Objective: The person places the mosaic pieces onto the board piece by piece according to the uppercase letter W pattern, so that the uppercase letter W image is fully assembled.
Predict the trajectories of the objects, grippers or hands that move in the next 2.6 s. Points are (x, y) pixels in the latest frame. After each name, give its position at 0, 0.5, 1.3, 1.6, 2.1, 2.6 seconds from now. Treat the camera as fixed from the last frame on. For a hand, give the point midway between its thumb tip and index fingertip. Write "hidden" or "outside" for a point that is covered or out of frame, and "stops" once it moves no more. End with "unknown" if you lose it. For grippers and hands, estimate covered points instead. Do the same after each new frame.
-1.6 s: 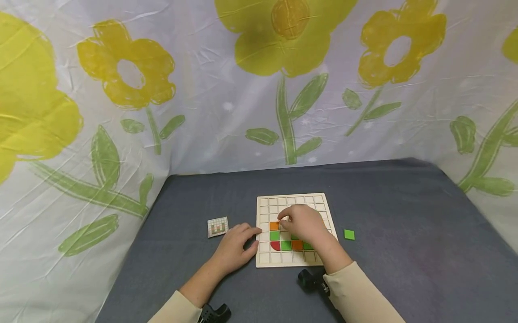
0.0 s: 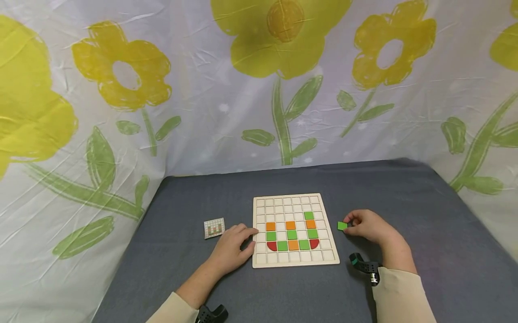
green square mosaic tile: (342, 226) (333, 212) (287, 205) (273, 210) (270, 217) (270, 218)
right hand: (336, 228) (327, 213) (282, 206) (269, 210) (266, 217) (267, 217)

